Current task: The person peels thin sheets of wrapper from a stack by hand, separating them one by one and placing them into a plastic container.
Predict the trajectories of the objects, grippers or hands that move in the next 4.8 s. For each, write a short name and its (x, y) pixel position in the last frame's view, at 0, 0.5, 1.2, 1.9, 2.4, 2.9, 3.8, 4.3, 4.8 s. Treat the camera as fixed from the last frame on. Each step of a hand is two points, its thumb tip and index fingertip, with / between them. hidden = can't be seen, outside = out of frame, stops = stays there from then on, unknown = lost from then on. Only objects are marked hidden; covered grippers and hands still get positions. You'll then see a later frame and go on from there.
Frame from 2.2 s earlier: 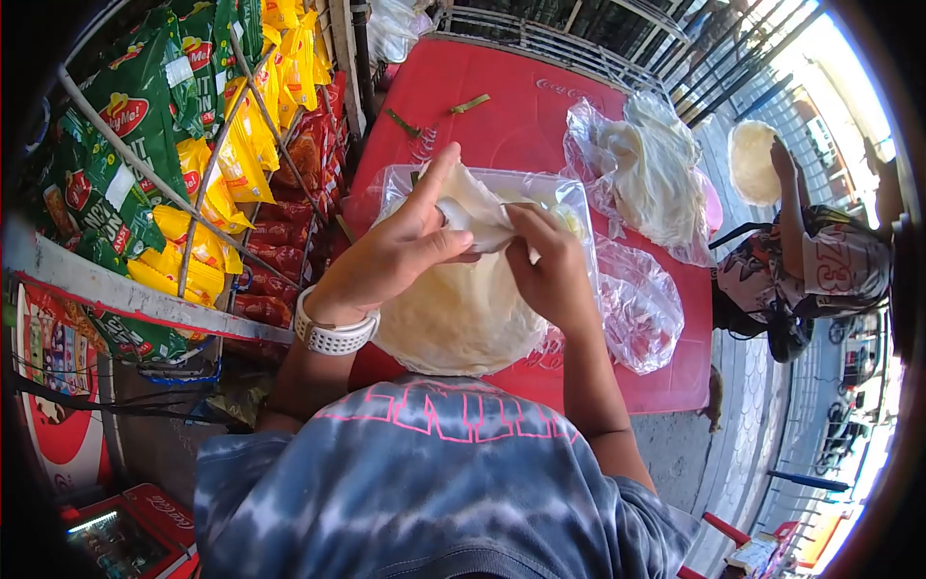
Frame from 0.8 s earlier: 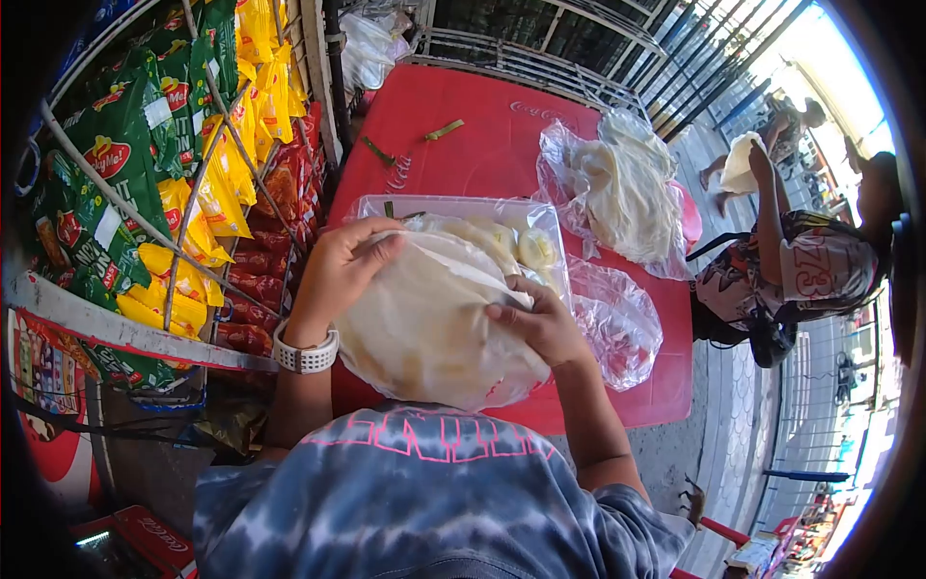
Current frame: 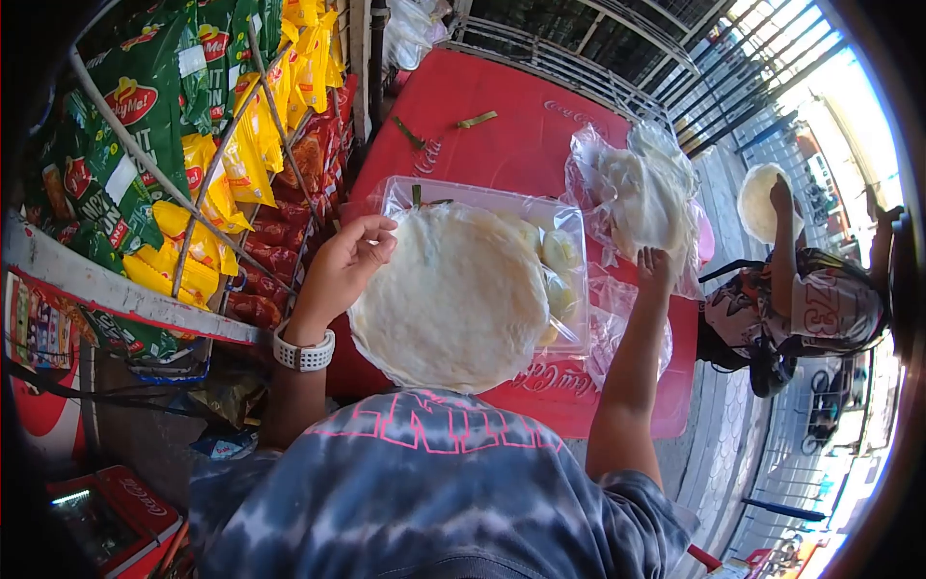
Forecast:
stack of round wrappers: (449, 297) (449, 291) (460, 298) (466, 289) (471, 286) (475, 285) (435, 300) (430, 307) (415, 303)
thin wrapper sheet: (449, 297) (449, 289) (464, 294) (470, 282) (475, 280) (480, 278) (469, 287) stops
left hand: (391, 244)/(393, 230) (402, 373)/(419, 339) (375, 296)/(376, 279) (412, 289)/(405, 271) (409, 287)/(411, 282) (408, 279)/(415, 273) (372, 307)/(364, 288) (416, 257)/(397, 250) (397, 258)/(383, 248)
right hand: (660, 248)/(658, 245) (454, 374)/(442, 347) (391, 321)/(397, 281) (418, 308)/(417, 296) (418, 305)/(427, 286) (444, 291)/(438, 290) (505, 286)/(504, 283) (484, 271)/(485, 254) (493, 236)/(498, 223)

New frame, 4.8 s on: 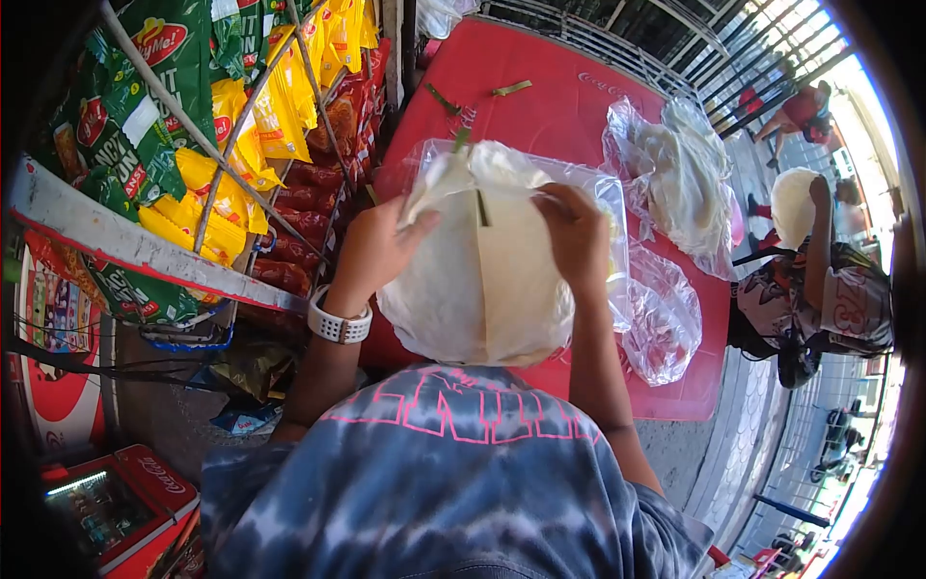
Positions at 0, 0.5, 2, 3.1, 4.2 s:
stack of round wrappers: (456, 268) (456, 248) (472, 249) (472, 249) (490, 262)
thin wrapper sheet: (514, 253) (543, 235) (567, 266) (693, 169) (699, 189)
green leaf strip: (482, 207) (527, 173) (510, 258) (506, 115) (506, 115)
left hand: (438, 219)/(423, 209) (392, 216)/(391, 217) (479, 213)/(486, 210) (418, 174)/(416, 149) (453, 295)/(488, 260)
right hand: (540, 199)/(545, 187) (605, 194)/(600, 199) (601, 246)/(571, 238) (745, 194)/(739, 199) (481, 218)/(477, 211)

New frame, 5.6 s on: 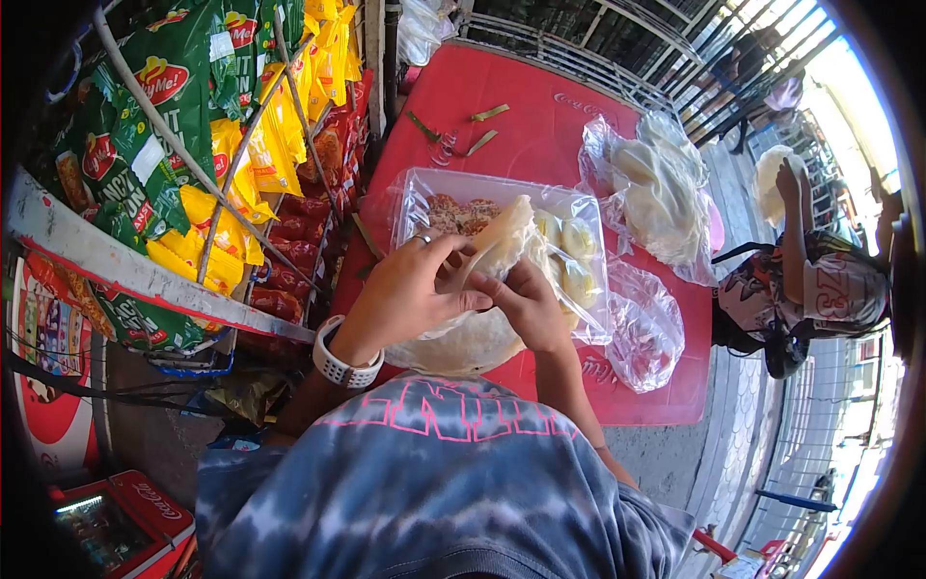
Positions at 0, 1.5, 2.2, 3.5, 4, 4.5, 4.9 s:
stack of round wrappers: (480, 282) (547, 161) (534, 202) (496, 212) (504, 234) (502, 225) (525, 234)
torn thin wrapper sheet: hidden (546, 184) (517, 229) (508, 239) (507, 241) (503, 252) (494, 231)
left hand: (487, 301)/(466, 249) (563, 158)/(553, 147) (500, 170)/(484, 163) (554, 216)/(551, 202) (552, 184)/(545, 175) (544, 229)/(555, 220) (496, 164)/(486, 158)
right hand: (479, 273)/(473, 259) (604, 190)/(612, 156) (582, 214)/(587, 218) (569, 220)/(576, 204) (551, 241)/(559, 241) (549, 244)/(559, 242) (570, 252)/(579, 248)

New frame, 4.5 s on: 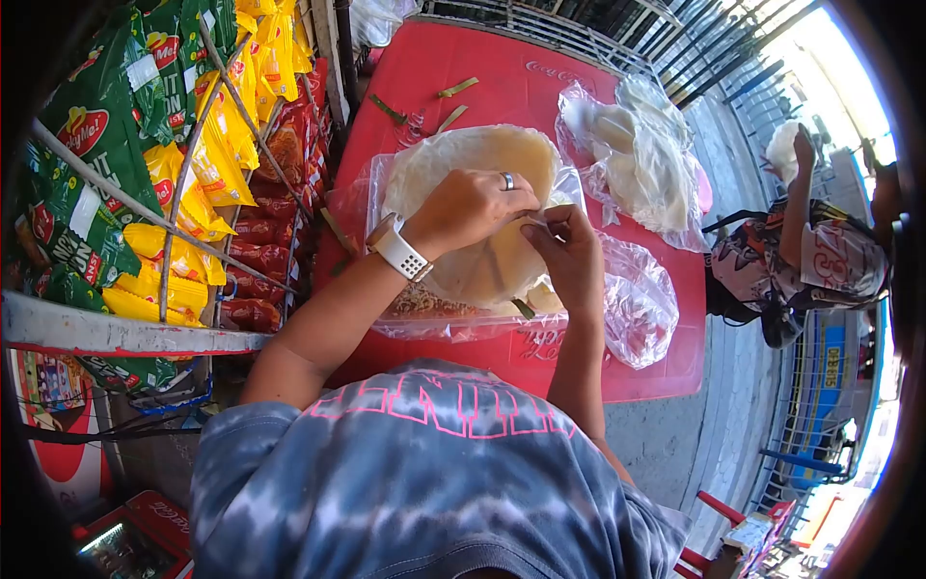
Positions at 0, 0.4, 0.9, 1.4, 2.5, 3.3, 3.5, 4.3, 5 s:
stack of round wrappers: (475, 210) (501, 217) (494, 213) (491, 202) (537, 216) (525, 238) (531, 235) (544, 236) (559, 212)
torn thin wrapper sheet: (477, 239) (468, 216) (459, 223) (466, 235) (475, 219) (440, 231) (441, 223) (397, 204) (481, 273)
thin wrapper sheet: hidden hidden hidden hidden hidden hidden hidden (544, 236) (559, 212)
left hand: (520, 211)/(531, 201) (464, 144)/(453, 138) (443, 162)/(429, 142) (485, 185)/(464, 172) (464, 213)/(447, 215) (452, 295)/(475, 275) (454, 286)/(471, 278) (322, 156)/(320, 150) (480, 205)/(467, 193)
right hand: (526, 227)/(538, 223) (551, 232)/(561, 227) (540, 171)/(536, 162) (558, 229)/(550, 200) (613, 219)/(600, 199) (552, 295)/(557, 264) (563, 279)/(568, 254) (611, 260)/(616, 233) (538, 258)/(535, 247)

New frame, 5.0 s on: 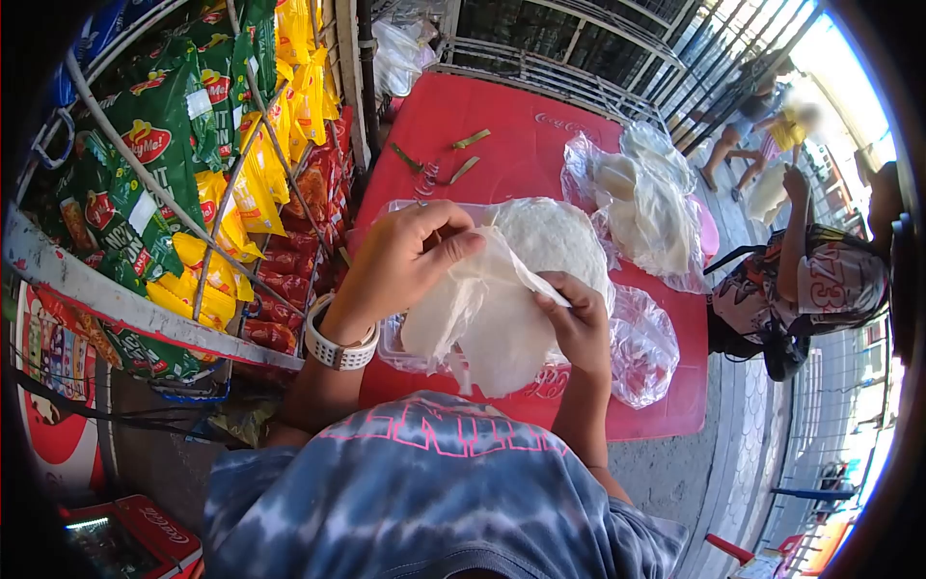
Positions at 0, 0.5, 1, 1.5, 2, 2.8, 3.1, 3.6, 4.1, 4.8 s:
stack of round wrappers: (550, 249) (550, 249) (550, 249) (550, 249) (537, 263) (518, 273) (500, 280) (507, 287) (497, 290) (486, 285)
torn thin wrapper sheet: (485, 311) (541, 322) (641, 147) (640, 207) stops
thin wrapper sheet: (550, 249) (550, 249) (550, 249) (550, 249) (537, 263) (521, 267) (502, 272) (509, 276) (498, 278) (488, 283)
left hand: (479, 245)/(468, 235) (468, 284)/(474, 269) (444, 251)/(450, 250) (453, 264)/(455, 260) (463, 315)/(456, 306) (486, 279)/(490, 268) (474, 290)/(481, 279) (480, 298)/(486, 287) (468, 295)/(460, 271) (480, 316)/(465, 271)
right hand: (531, 293)/(529, 285) (581, 284)/(570, 286) (707, 121)/(681, 115) (685, 249)/(687, 245) (516, 344)/(512, 311) (488, 312)/(505, 281) (485, 300)/(496, 289) (504, 291)/(501, 291) (490, 285)/(486, 285) (484, 334)/(495, 322)

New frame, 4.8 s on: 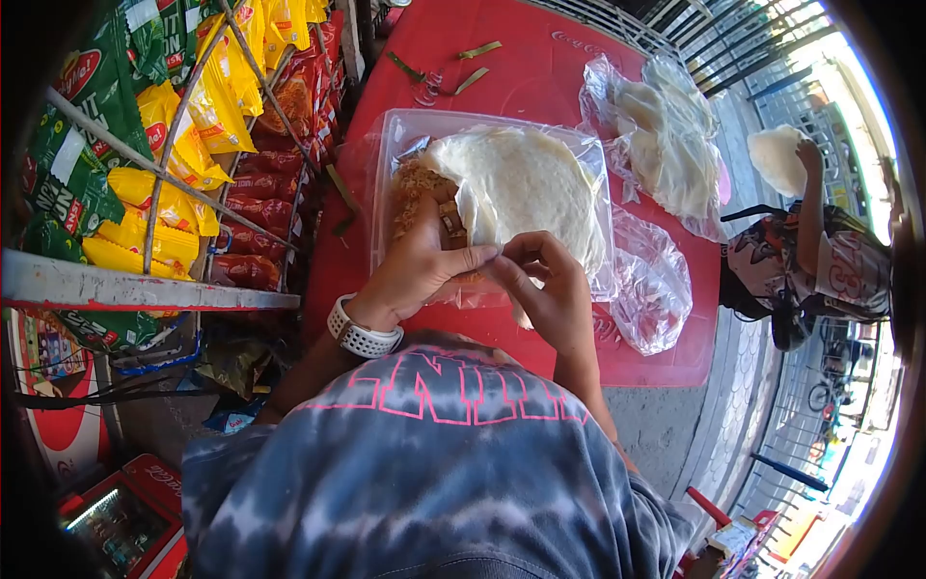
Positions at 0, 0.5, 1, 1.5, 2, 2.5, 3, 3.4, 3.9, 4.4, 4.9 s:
stack of round wrappers: (524, 206) (521, 206) (523, 207) (521, 206) (514, 211) (525, 220) (517, 213) (506, 214) (502, 227) (519, 222) (485, 243)
thin wrapper sheet: (527, 203) (524, 202) (526, 205) (524, 203) (520, 207) (532, 213) (532, 203) (529, 198) (524, 211) (540, 210) (528, 222)
left hand: (494, 244)/(475, 188) (490, 249)/(476, 191) (486, 250)/(473, 192) (503, 245)/(470, 190) (478, 245)/(452, 187) (478, 265)/(465, 201) (443, 253)/(431, 200) (434, 215)/(433, 195) (446, 213)/(438, 168) (462, 230)/(460, 181) (444, 234)/(442, 204)
right hand: (497, 265)/(509, 251) (513, 245)/(517, 244) (508, 248)/(517, 245) (493, 258)/(500, 248) (511, 235)/(515, 234) (465, 242)/(469, 189) (486, 216)/(499, 202) (529, 209)/(551, 184) (477, 247)/(474, 198) (481, 219)/(483, 180) (550, 202)/(550, 185)

